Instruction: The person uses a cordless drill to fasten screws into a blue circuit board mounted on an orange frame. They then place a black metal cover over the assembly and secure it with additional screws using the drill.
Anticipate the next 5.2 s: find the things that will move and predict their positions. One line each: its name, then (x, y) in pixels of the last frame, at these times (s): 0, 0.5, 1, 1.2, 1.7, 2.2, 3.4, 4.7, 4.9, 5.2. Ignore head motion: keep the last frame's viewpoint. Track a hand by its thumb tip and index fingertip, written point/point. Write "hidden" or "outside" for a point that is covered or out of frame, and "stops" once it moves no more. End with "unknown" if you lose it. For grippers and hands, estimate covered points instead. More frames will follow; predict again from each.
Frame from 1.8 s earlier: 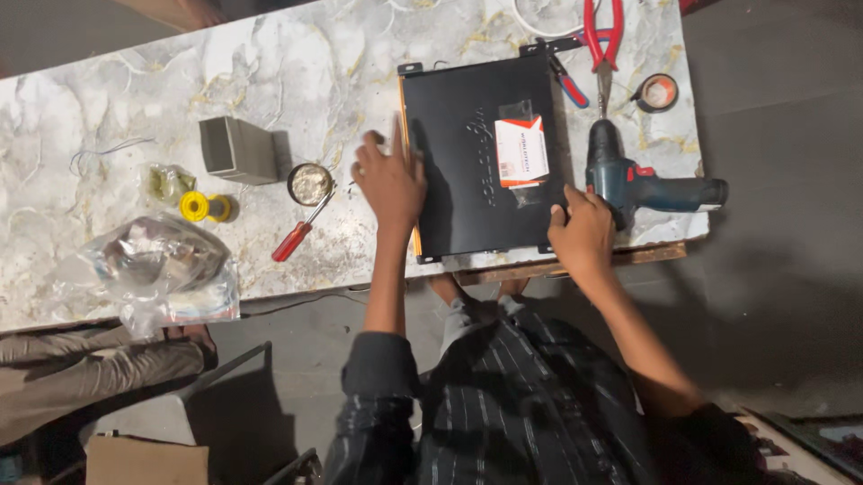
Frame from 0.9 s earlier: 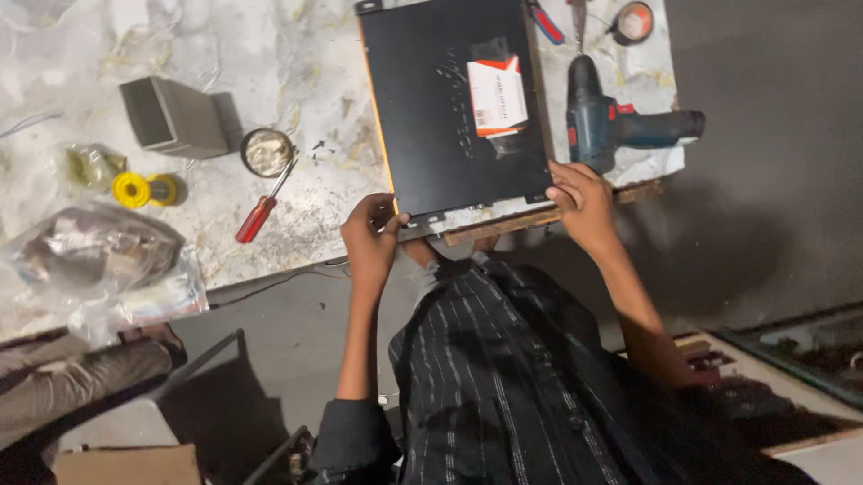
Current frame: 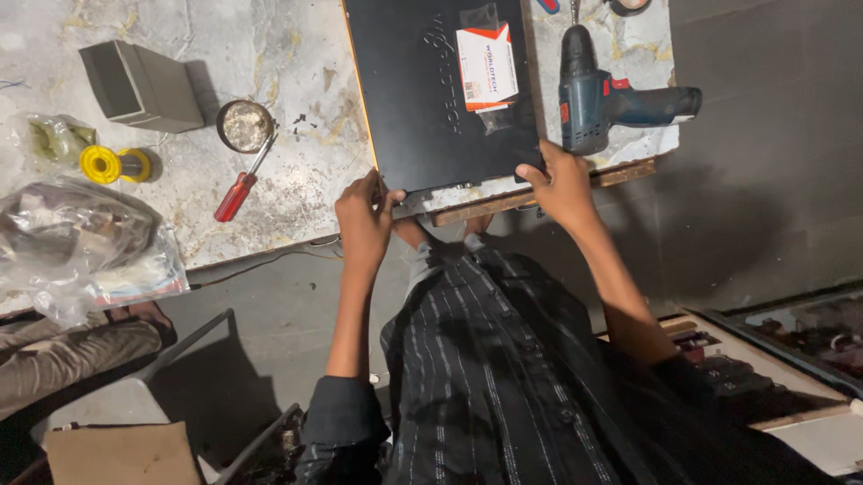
black metal cover with label: (445, 81) (444, 74) (448, 74) (442, 77) (398, 74) (506, 120) (452, 77) (445, 71) (444, 72) (448, 80)
left hand: (401, 190)/(378, 171) (391, 196)/(385, 191) (401, 177)/(380, 176) (392, 171)/(382, 160) (228, 57)/(244, 83) outside (360, 12)/outside (393, 191)/(385, 194) (395, 188)/(384, 193) (388, 198)/(395, 197)
right hand: (519, 168)/(538, 161) (518, 166)/(540, 145) (525, 157)/(527, 153) (522, 166)/(528, 163) (592, 103)/(561, 90) (523, 209)/(532, 188) (419, 166)/(427, 147) (535, 151)/(546, 155) (527, 139)/(544, 132) (386, 109)/(390, 54)

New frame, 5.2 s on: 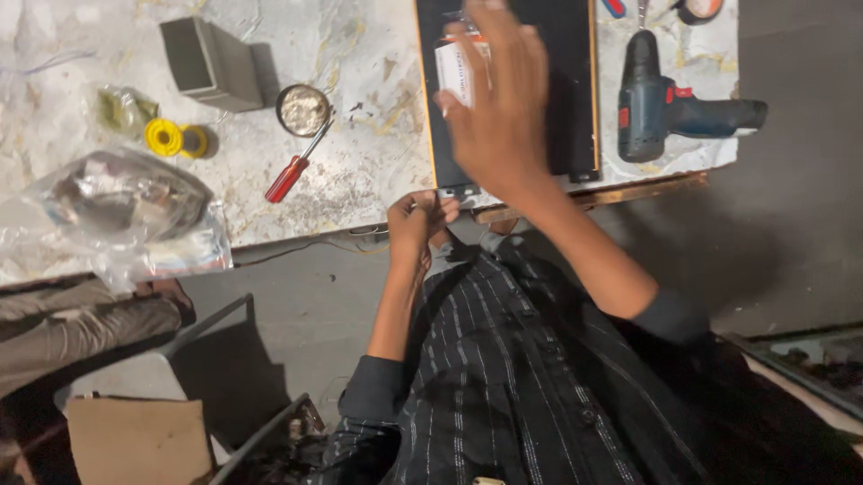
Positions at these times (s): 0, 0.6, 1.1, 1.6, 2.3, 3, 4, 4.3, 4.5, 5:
left hand: (429, 193)/(436, 193) (442, 186)/(451, 194) (457, 188)/(443, 211) (431, 174)/(432, 200) (353, 106)/(345, 104) (363, 141)/(365, 139) (361, 145)/(360, 142) (363, 145)/(361, 144) (364, 142)/(360, 140) (374, 127)/(364, 116)
right hand: (449, 102)/(463, 47) (485, 62)/(499, 17) (583, 190)/(574, 196) (576, 153)/(584, 177) (678, 136)/(676, 50) (675, 132)/(667, 64) stops

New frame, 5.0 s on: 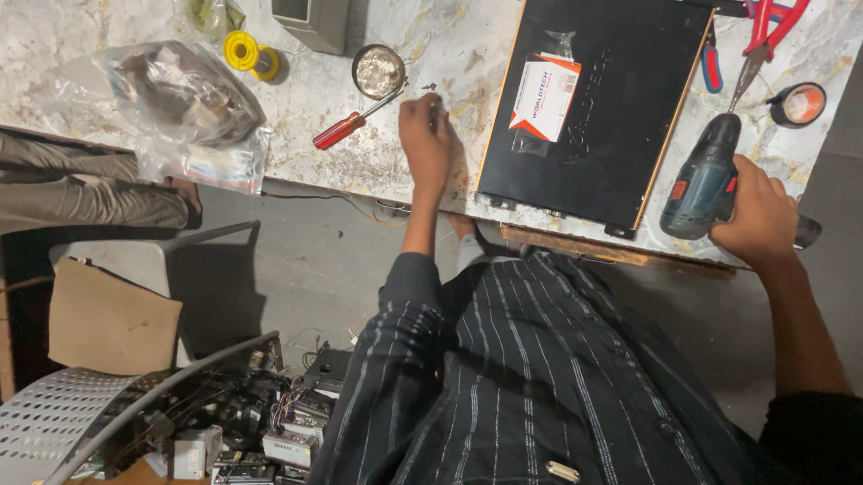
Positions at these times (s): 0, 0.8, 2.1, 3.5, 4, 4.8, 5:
left hand: (441, 113)/(435, 100) (439, 109)/(433, 103) (416, 97)/(409, 85) (472, 108)/(474, 100) (486, 190)/(476, 193) (483, 189)/(465, 189) (483, 193)/(465, 194)
right hand: (718, 224)/(738, 159) (718, 221)/(739, 166) (717, 222)/(738, 172) (658, 34)/(658, 17) (548, 193)/(553, 182) outside outside

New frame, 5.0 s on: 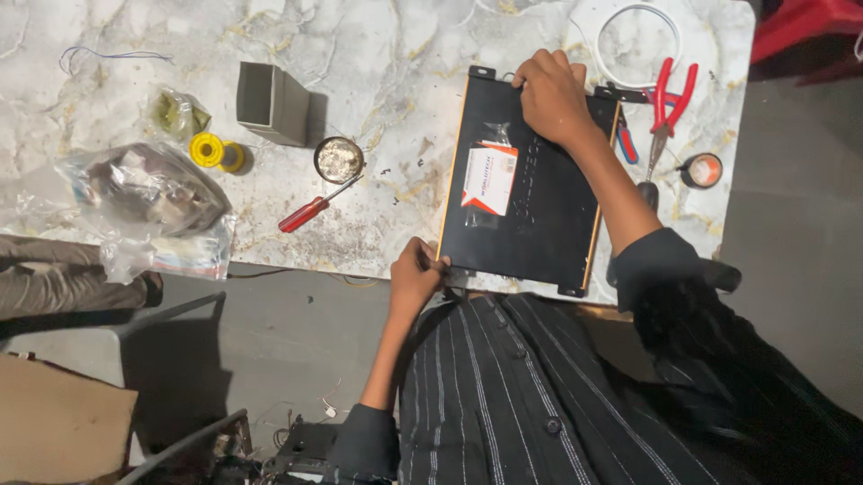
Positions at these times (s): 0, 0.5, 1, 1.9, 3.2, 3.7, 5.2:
blue cordless drill: (645, 229) (645, 229) (645, 229) (645, 229) (654, 245) (669, 258) (640, 341)
left hand: (445, 260)/(429, 262) (449, 267)/(433, 268) (448, 264)/(438, 282) (479, 274)/(490, 261) (375, 215)/(371, 208) (340, 199)/(338, 202) (356, 188)/(352, 174)
right hand: (527, 86)/(518, 88) (515, 106)/(513, 89) (564, 120)/(563, 107) (533, 283)/(544, 277) (671, 281)/(691, 238) (667, 277)/(686, 261) (614, 374)/(625, 375)

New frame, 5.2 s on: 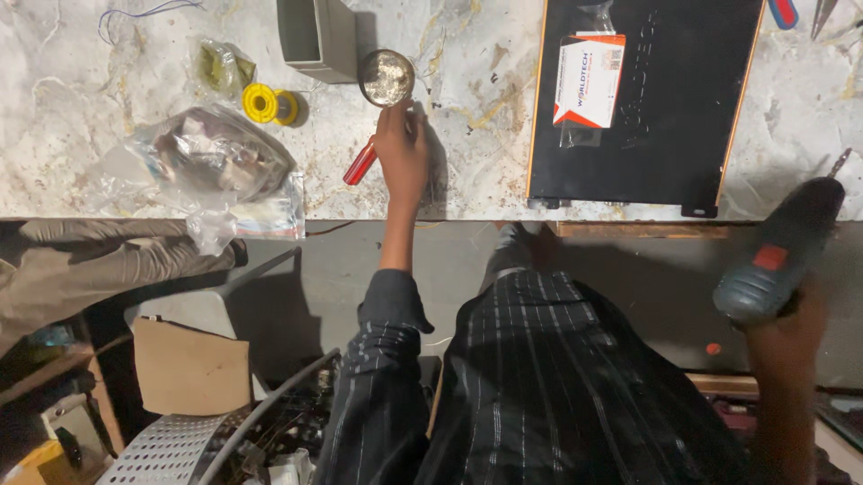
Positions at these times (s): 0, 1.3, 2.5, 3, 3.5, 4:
blue cordless drill: (779, 253) (788, 308) (635, 333) (616, 287) (603, 262) (605, 260)
small dark screw: hidden hidden (592, 179) (602, 159) (601, 144) (602, 141)
left hand: (420, 116)/(413, 100) (417, 95)/(414, 88) (590, 173)/(597, 172) (610, 146)/(617, 148) (592, 158)/(612, 139) (590, 157)/(608, 139)
right hand: (736, 292)/(751, 292) (726, 338)/(744, 314) (628, 327)/(635, 323) (624, 285)/(638, 268) (616, 263)/(630, 247) (613, 262)/(629, 245)

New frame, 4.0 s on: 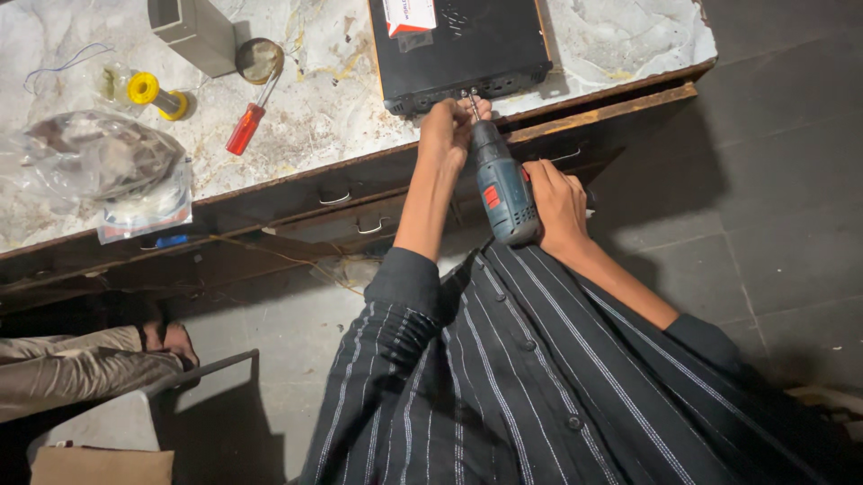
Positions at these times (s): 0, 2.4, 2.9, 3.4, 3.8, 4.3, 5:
blue cordless drill: (506, 189) (498, 200) (500, 202) (532, 223) (591, 213) (627, 155) (643, 116)
right hand: (519, 196)/(523, 169) (512, 196)/(519, 179) (513, 194)/(521, 184) (549, 211)/(548, 192) (600, 213)/(597, 190) (628, 166)/(618, 148) (626, 159)/(625, 137)

